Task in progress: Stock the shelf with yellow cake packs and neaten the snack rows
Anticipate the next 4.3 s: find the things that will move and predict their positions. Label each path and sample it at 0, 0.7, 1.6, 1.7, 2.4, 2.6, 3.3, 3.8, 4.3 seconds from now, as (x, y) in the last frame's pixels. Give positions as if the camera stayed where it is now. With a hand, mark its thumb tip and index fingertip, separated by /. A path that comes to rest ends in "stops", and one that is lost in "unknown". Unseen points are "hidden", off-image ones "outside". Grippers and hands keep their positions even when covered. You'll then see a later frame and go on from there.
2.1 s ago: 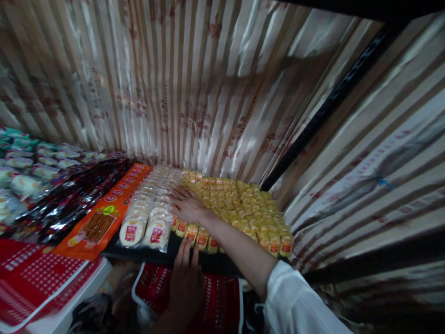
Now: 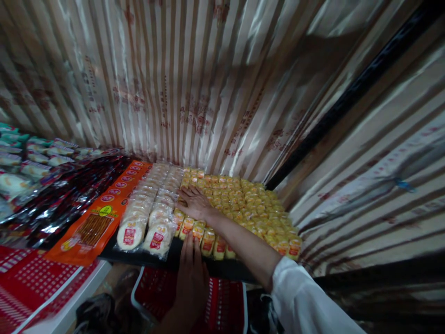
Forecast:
left hand: (198, 262)/(199, 240) (197, 261)/(198, 240) (212, 264)/(207, 248) (213, 264)/(208, 248) (212, 265)/(208, 249) (211, 265)/(207, 249) (197, 262)/(198, 239) (199, 261)/(198, 240) (197, 268)/(200, 245)
right hand: (174, 203)/(177, 191) (177, 191)/(181, 180) (180, 184)/(184, 176) (181, 181)/(185, 173) (183, 179)/(191, 172) (188, 185)/(194, 178) (188, 189)/(193, 179) (185, 196)/(188, 185) (178, 222)/(175, 207)

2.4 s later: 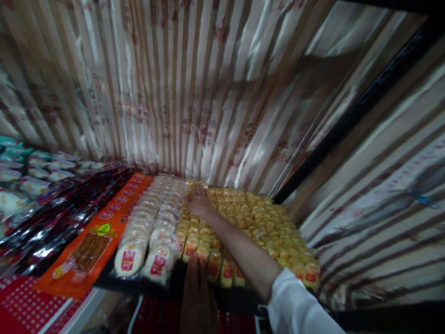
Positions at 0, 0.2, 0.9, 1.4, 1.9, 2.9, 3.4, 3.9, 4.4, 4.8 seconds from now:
left hand: (220, 297)/(214, 276) (219, 297)/(213, 276) (203, 292)/(204, 264) (204, 291)/(204, 267) (203, 299)/(205, 272) (214, 301)/(221, 281) (221, 311)/(232, 289) (231, 315)/(242, 296) (233, 321)/(249, 306) (259, 272)/(252, 246)
right hand: (186, 194)/(194, 185) (191, 200)/(198, 192) (191, 205)/(196, 193) (188, 213)/(191, 200) (181, 244)/(178, 226) (236, 304)/(225, 280) (250, 306)/(245, 279) (280, 319)/(272, 288) stops

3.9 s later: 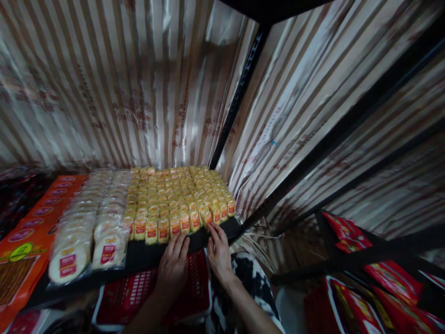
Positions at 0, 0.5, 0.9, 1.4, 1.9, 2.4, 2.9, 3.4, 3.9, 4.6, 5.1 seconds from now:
left hand: (181, 254)/(188, 239) (183, 257)/(193, 242) (197, 217)/(191, 202) (201, 210)/(194, 199) (202, 200)/(194, 194) (208, 201)/(197, 192) (206, 195)/(197, 187) (210, 191)/(200, 186) (210, 186)/(201, 182) (209, 187)/(203, 181) (213, 240)/(216, 230)
right hand: (212, 240)/(207, 224) (214, 240)/(206, 223) (214, 241)/(208, 223) (214, 232)/(207, 224) (212, 225)/(211, 229) (211, 227)/(210, 226) (213, 228)/(215, 215) (209, 228)/(213, 214) (213, 226)/(213, 214) (212, 225)/(213, 214) (222, 225)/(217, 217)

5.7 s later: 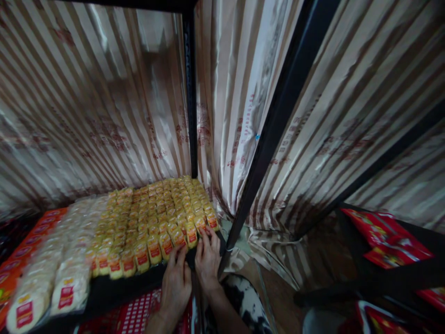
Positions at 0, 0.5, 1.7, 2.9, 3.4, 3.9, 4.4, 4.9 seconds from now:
left hand: (182, 264)/(187, 246) (192, 266)/(194, 241) (182, 263)/(181, 239) (164, 274)/(163, 248) (155, 285)/(161, 259) (159, 275)/(164, 250) (132, 295)/(140, 270) (121, 297)/(123, 271)
right hand: (203, 241)/(200, 228) (207, 243)/(202, 229) (200, 246)/(191, 237) (180, 254)/(174, 244) (171, 262)/(165, 248) (172, 269)/(162, 253) (163, 270)/(154, 257) (102, 250)/(102, 235)

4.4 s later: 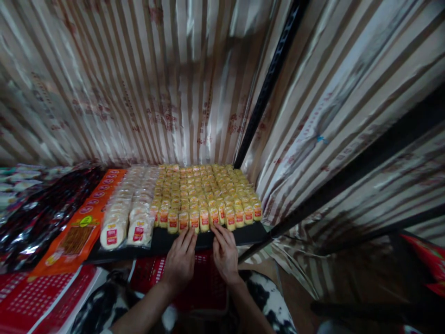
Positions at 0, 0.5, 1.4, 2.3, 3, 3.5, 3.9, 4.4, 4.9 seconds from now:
left hand: (190, 250)/(197, 234) (184, 248)/(186, 230) (185, 245)/(186, 228) (183, 243)/(185, 226) (182, 241)/(186, 225) (181, 241)/(186, 225) (183, 239)/(186, 224) stops
right hand: (218, 239)/(210, 227) (173, 209)/(170, 197) (154, 202)/(153, 194) (151, 201)/(152, 193) (151, 194)/(152, 186) (151, 191)/(156, 184) (154, 180)/(160, 172) (157, 177)/(161, 171) (158, 175)/(163, 170)

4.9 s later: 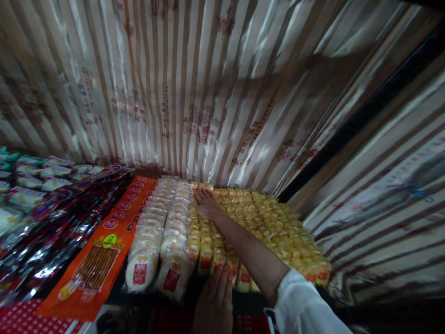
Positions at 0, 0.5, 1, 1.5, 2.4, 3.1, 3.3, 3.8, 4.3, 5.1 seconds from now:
left hand: (225, 294)/(232, 275) (224, 290)/(232, 273) (225, 282)/(231, 272) (228, 282)/(231, 273) (224, 292)/(232, 275) (223, 298)/(233, 276) (224, 297)/(233, 276) (215, 298)/(226, 283) (219, 314)/(229, 288) (219, 299)/(229, 274)
right hand: (193, 197)/(196, 189) (190, 188)/(193, 181) (195, 183)/(194, 181) (194, 185)/(193, 184) (202, 187)/(202, 182) (202, 199)/(203, 189) (226, 218)/(228, 198) (239, 303)/(239, 276) (212, 209)/(211, 198) (207, 194)/(209, 188)

